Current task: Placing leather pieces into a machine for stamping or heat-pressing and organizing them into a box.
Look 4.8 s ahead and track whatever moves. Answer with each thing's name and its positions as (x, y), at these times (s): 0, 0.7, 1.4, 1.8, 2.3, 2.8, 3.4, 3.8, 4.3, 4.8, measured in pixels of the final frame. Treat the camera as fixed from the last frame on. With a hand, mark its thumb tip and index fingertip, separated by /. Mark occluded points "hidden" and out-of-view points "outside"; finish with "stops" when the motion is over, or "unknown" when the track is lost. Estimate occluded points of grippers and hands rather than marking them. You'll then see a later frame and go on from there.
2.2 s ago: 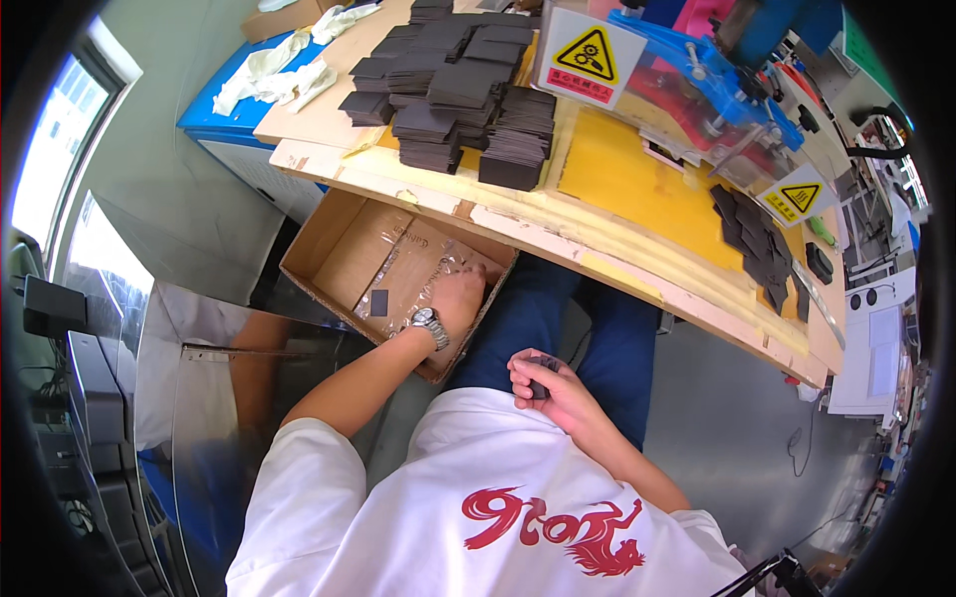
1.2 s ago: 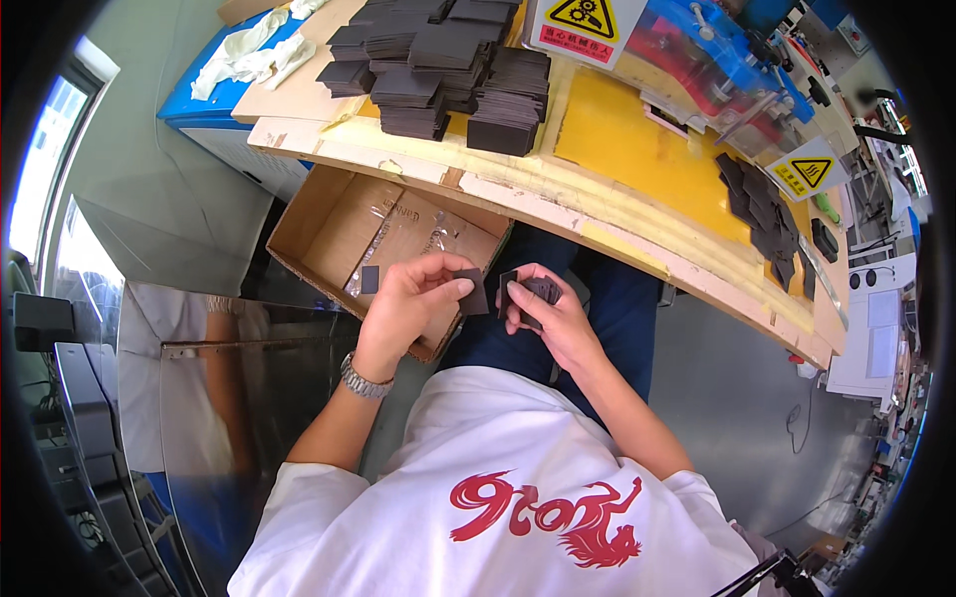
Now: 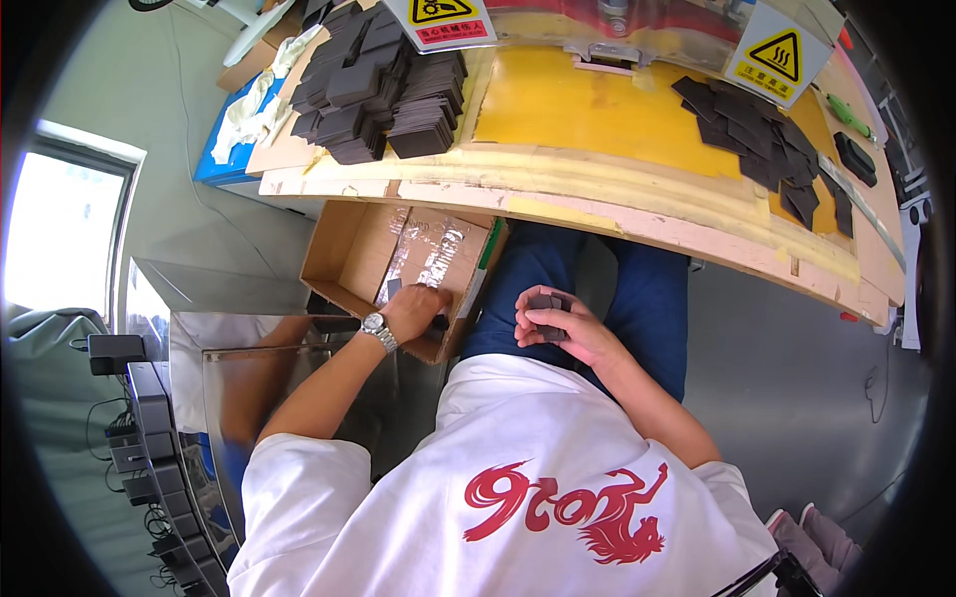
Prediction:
small stack of dark leather pieces: (548, 316) (537, 299) (544, 319) (533, 320) (528, 337) (542, 326) (564, 313) (563, 310) (565, 319) (534, 313)
few dark leather pieces: (439, 319) (454, 284) (502, 297) hidden hidden hidden hidden hidden hidden hidden
left hand: (431, 305)/(440, 302) (449, 293)/(450, 276) (481, 287)/(506, 296) (493, 298)/(518, 289) (497, 329)/(501, 301) (464, 309)/(461, 281) (386, 289)/(378, 275) (396, 290)/(386, 274) (397, 286)/(390, 279) (507, 304)/(506, 307)
right hand: (531, 312)/(524, 309) (509, 303)/(510, 298) (530, 296)/(520, 284) (524, 312)/(511, 285) (526, 313)/(511, 294) (531, 312)/(518, 299) (575, 292)/(545, 289) (559, 312)/(548, 286) (548, 315)/(536, 290) (507, 332)/(525, 292)

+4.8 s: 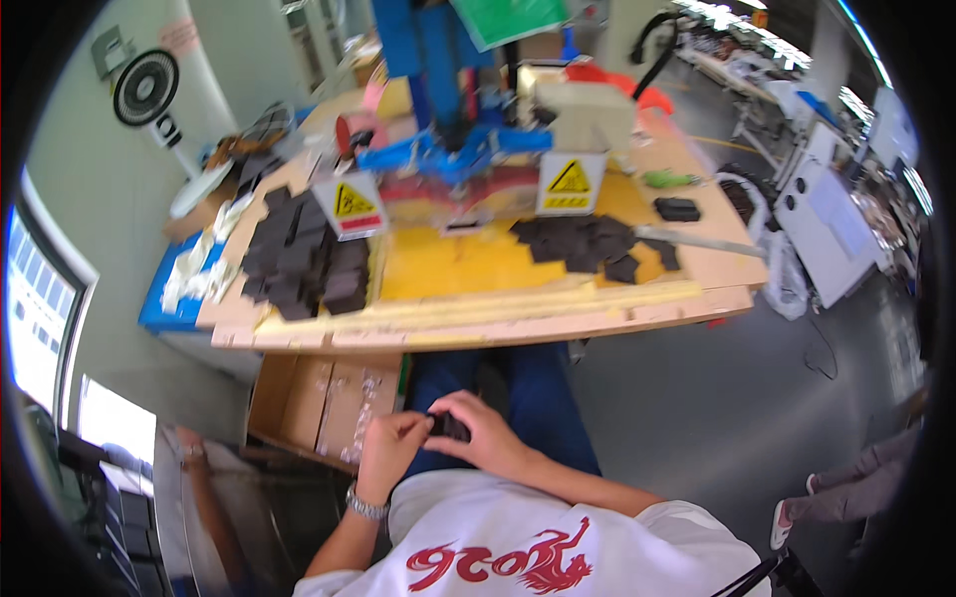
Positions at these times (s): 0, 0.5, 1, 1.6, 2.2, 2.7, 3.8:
small stack of dark leather pieces: (447, 427) (438, 358) (429, 272) (472, 279) (453, 286) (394, 272) hidden
left hand: (425, 424)/(424, 428) (456, 398)/(470, 380) (433, 297)/(430, 271) (459, 301)/(453, 256) (442, 302)/(433, 271) (408, 368)/(411, 350) (396, 293)/(389, 268)
right hand: (430, 444)/(435, 412) (441, 388)/(416, 323) (442, 300)/(424, 247) (475, 295)/(473, 258) (459, 293)/(456, 276) (393, 268)/(401, 269) (433, 286)/(429, 254)

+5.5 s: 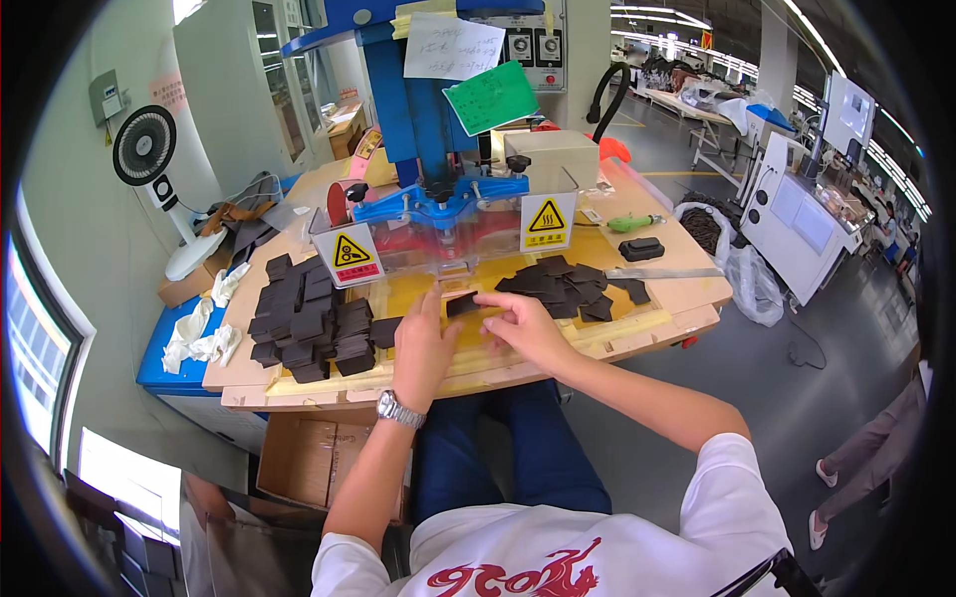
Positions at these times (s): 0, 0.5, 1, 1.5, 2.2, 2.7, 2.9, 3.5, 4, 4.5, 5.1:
dark leather rectangle: (462, 304) (451, 283) (453, 281) (448, 284) (455, 283) stops
left hand: (457, 330)/(444, 298) (452, 326)/(446, 304) (451, 315)/(444, 300) (446, 305)/(442, 291) (447, 306)/(437, 287) (446, 313)/(442, 301) (446, 311)/(441, 301) (450, 300)/(437, 282) (441, 303)/(433, 290) (482, 451)/(492, 434) (392, 528)/(411, 534)
right hand: (483, 327)/(471, 305) (457, 299)/(458, 283) (465, 303)/(458, 283) (463, 296)/(463, 284) (475, 307)/(473, 298) (472, 305)/(471, 298) (470, 305)/(466, 296) (472, 307)/(469, 290) (471, 306)/(467, 287) (480, 355)/(476, 340) (443, 453)/(438, 438)

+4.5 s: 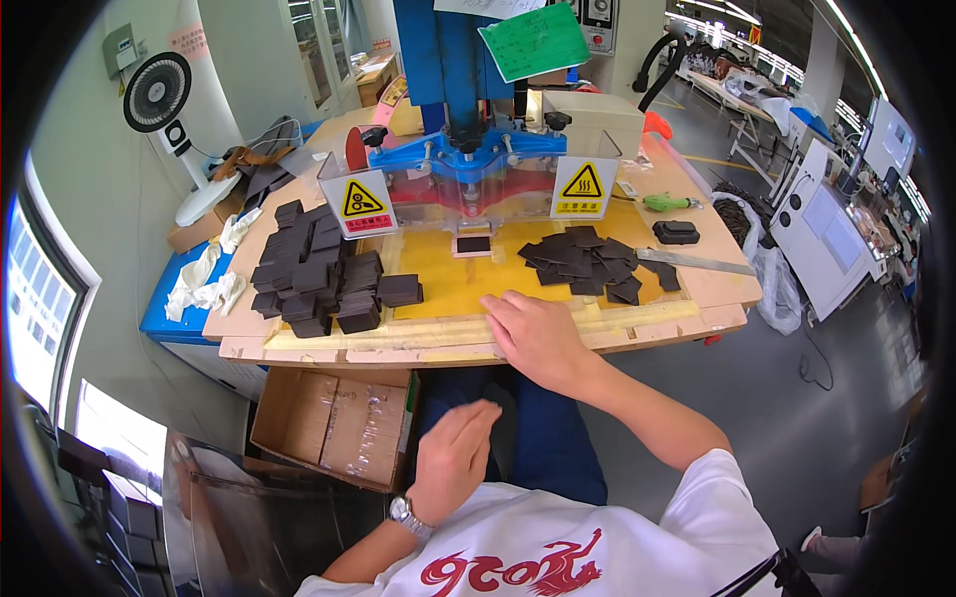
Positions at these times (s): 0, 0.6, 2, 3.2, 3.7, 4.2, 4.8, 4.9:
open cardboard box: (336, 425) (336, 425) (425, 475) (627, 419) (631, 407) (632, 404) (618, 405) (619, 406)
steel ruler: (695, 261) (695, 261) (695, 261) (696, 261) (693, 247) (680, 242) stops
left hand: (484, 429)/(496, 411) (382, 494)/(401, 502) (438, 491)/(416, 454) (562, 468)/(556, 461) (571, 474)/(569, 466) stops
right hand: (494, 325)/(491, 309) (444, 423)/(440, 405) (541, 427)/(544, 443) (694, 271)/(694, 262) (695, 257)/(694, 251) (645, 266)/(644, 245) (643, 305)/(633, 299) (638, 279)/(630, 266)

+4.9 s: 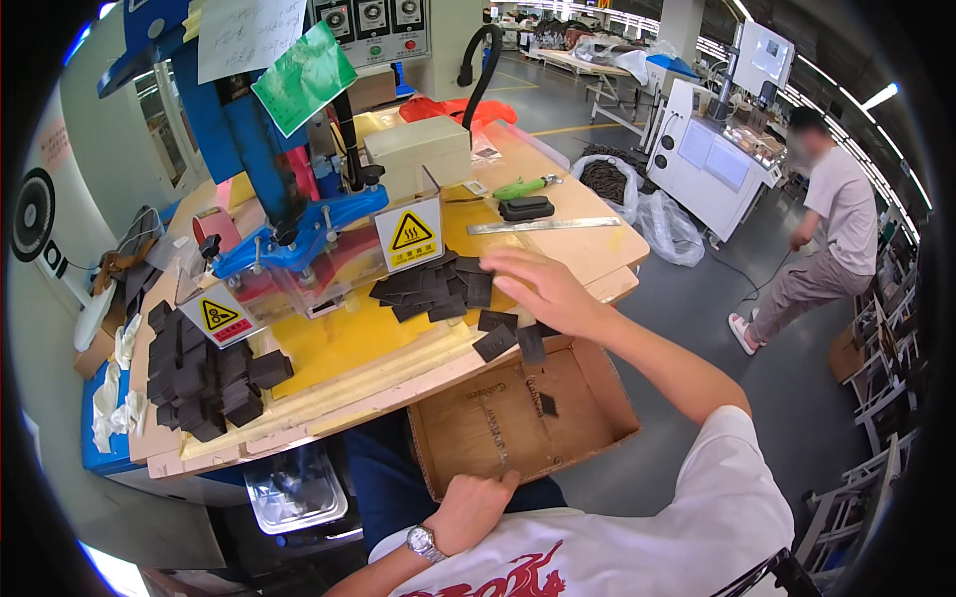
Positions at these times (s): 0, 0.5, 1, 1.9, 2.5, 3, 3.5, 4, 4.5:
open cardboard box: (520, 419) (520, 414) (518, 422) (503, 421) (553, 411) (629, 404) (570, 409) (545, 414) (545, 414)
loose pile of dark leather pieces: (436, 287) (441, 303) (506, 429) (509, 436) (543, 423) stops
left hand: (507, 494)/(505, 488) (506, 495)/(506, 488) (504, 495)/(509, 484) (505, 494)/(507, 486) (524, 493)/(523, 487) (590, 481)/(606, 464) (492, 484)/(497, 479) (486, 479)/(489, 474) (445, 478)/(463, 461)
right hand: (501, 283)/(491, 271) (455, 290)/(435, 273) (468, 355)/(444, 326) (509, 438)/(493, 404) (576, 478)/(558, 515) (633, 458)/(623, 459) (581, 444)/(578, 446) (538, 489)/(536, 492) (534, 455)/(538, 454)

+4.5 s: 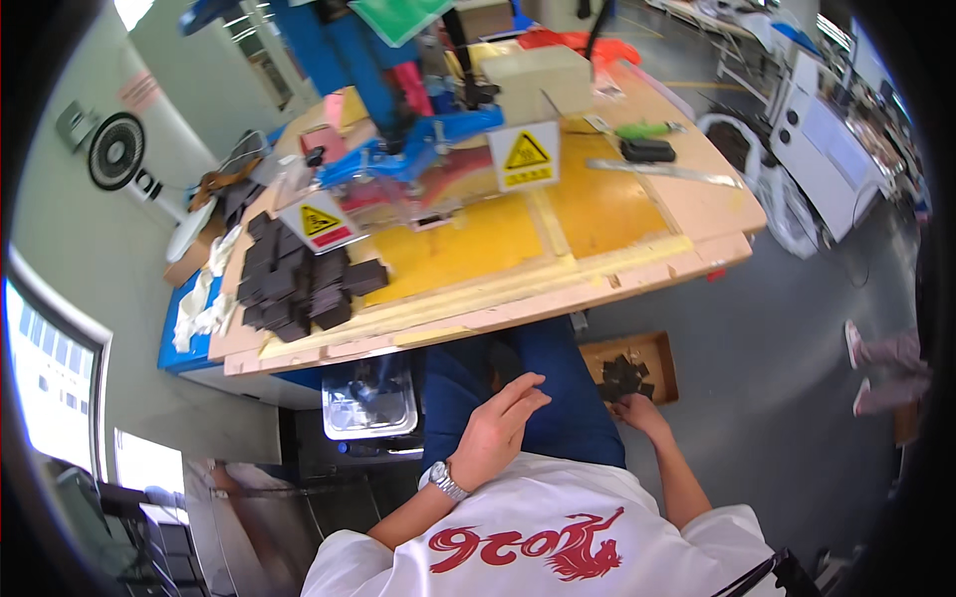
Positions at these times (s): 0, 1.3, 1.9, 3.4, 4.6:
dark leather rectangle: hidden (368, 277) (456, 277) (448, 277) (437, 213)
left hand: (518, 413)/(541, 399) (377, 296)/(366, 262) (459, 294)/(451, 263) (451, 292)/(436, 269) (434, 253)/(427, 228)
right hand: (611, 409)/(615, 409) (468, 277)/(458, 269) (460, 287)/(453, 262) (568, 212)/(570, 209) (446, 235)/(446, 211)

